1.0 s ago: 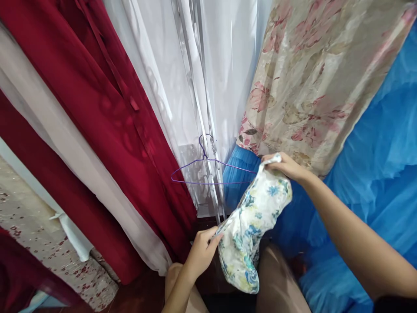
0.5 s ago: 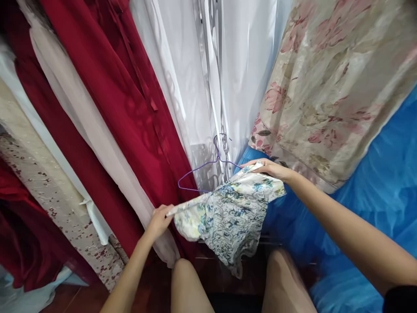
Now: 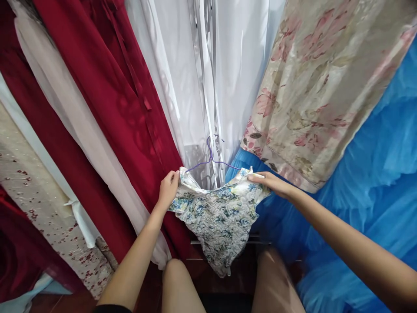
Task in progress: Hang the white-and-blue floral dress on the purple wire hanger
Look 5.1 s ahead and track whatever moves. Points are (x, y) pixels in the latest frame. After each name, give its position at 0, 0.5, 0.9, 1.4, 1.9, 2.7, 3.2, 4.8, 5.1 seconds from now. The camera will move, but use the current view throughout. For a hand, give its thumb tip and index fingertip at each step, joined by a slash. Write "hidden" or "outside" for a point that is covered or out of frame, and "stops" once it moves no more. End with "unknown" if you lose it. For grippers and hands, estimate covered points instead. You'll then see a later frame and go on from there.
white-and-blue floral dress: (220, 219) (212, 261) (187, 255) (224, 216) (219, 218) (217, 212) (228, 206) (237, 201) (250, 212)
purple wire hanger: (212, 170) (177, 211) (198, 210) (222, 163) (220, 174) (226, 176) (226, 172) (225, 168) (226, 166)
left hand: (179, 173)/(180, 180) (172, 173)/(180, 185) (239, 185)/(242, 189) (186, 212)/(193, 206) (207, 234)/(203, 230) (210, 239)/(201, 231) (229, 247)/(230, 246) (196, 200)/(199, 200) (225, 206)/(228, 214)
right hand: (250, 178)/(245, 178) (244, 217)/(233, 217) (252, 200)/(249, 208) (275, 175)/(270, 178) (256, 217)/(260, 213) (223, 239)/(224, 246) (232, 249)/(234, 255) (248, 224)/(253, 235) (253, 237)/(253, 241)

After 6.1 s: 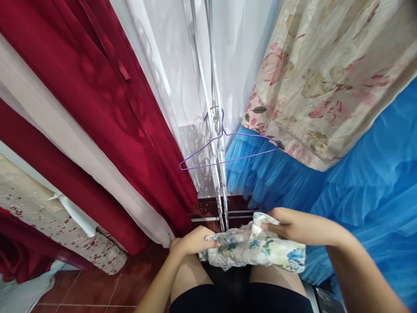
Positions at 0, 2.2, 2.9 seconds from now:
white-and-blue floral dress: (251, 248) (210, 194) (227, 192)
purple wire hanger: (226, 146) (216, 139) (219, 138)
left hand: (220, 245)/(212, 250) (159, 172)/(181, 166) (162, 186)/(164, 187)
right hand: (261, 227)/(281, 234) (247, 169)/(241, 166) (289, 160)/(276, 160)

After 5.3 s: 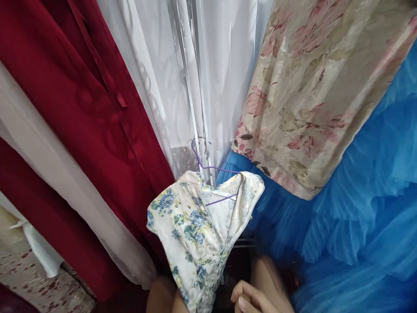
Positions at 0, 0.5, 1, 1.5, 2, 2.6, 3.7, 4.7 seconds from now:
white-and-blue floral dress: hidden (199, 236) (207, 224) (209, 233) (208, 218) (226, 244) (209, 240) (214, 233)
purple wire hanger: hidden (202, 180) (201, 179) (199, 173) (201, 176) (185, 178) (185, 178) (199, 176)

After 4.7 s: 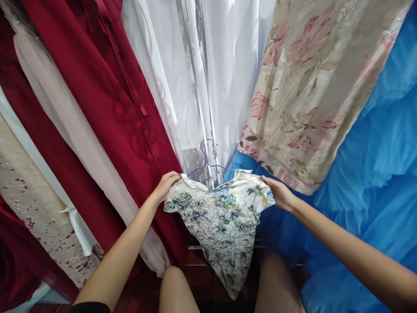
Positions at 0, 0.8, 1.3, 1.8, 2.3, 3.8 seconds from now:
white-and-blue floral dress: (222, 222) (186, 263) (223, 220) (217, 223) (215, 223) (221, 216)
purple wire hanger: (208, 172) (184, 220) (221, 162) (218, 177) (219, 177) (221, 167)
left hand: (181, 175)/(179, 179) (206, 174)/(214, 194) (178, 206)/(193, 203) (200, 239)/(198, 233) (207, 250)/(205, 241) (223, 184)/(227, 185)
right hand: (259, 178)/(253, 183) (235, 207)/(236, 216) (269, 173)/(264, 179) (274, 200)/(268, 202) (216, 240)/(219, 248) (225, 184)/(229, 189)

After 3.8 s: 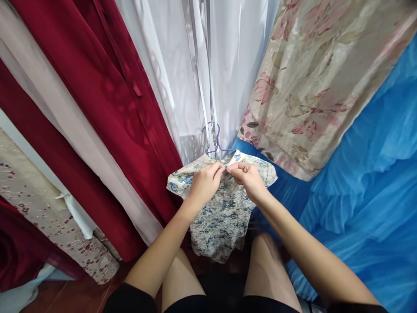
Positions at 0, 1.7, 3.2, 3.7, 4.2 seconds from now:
white-and-blue floral dress: (222, 200) (241, 210) (227, 192) (225, 194) (228, 198)
left hand: (224, 169)/(227, 170) (213, 212)/(209, 217) (190, 161)/(191, 155) (181, 156)/(183, 156) (181, 171)/(183, 166)

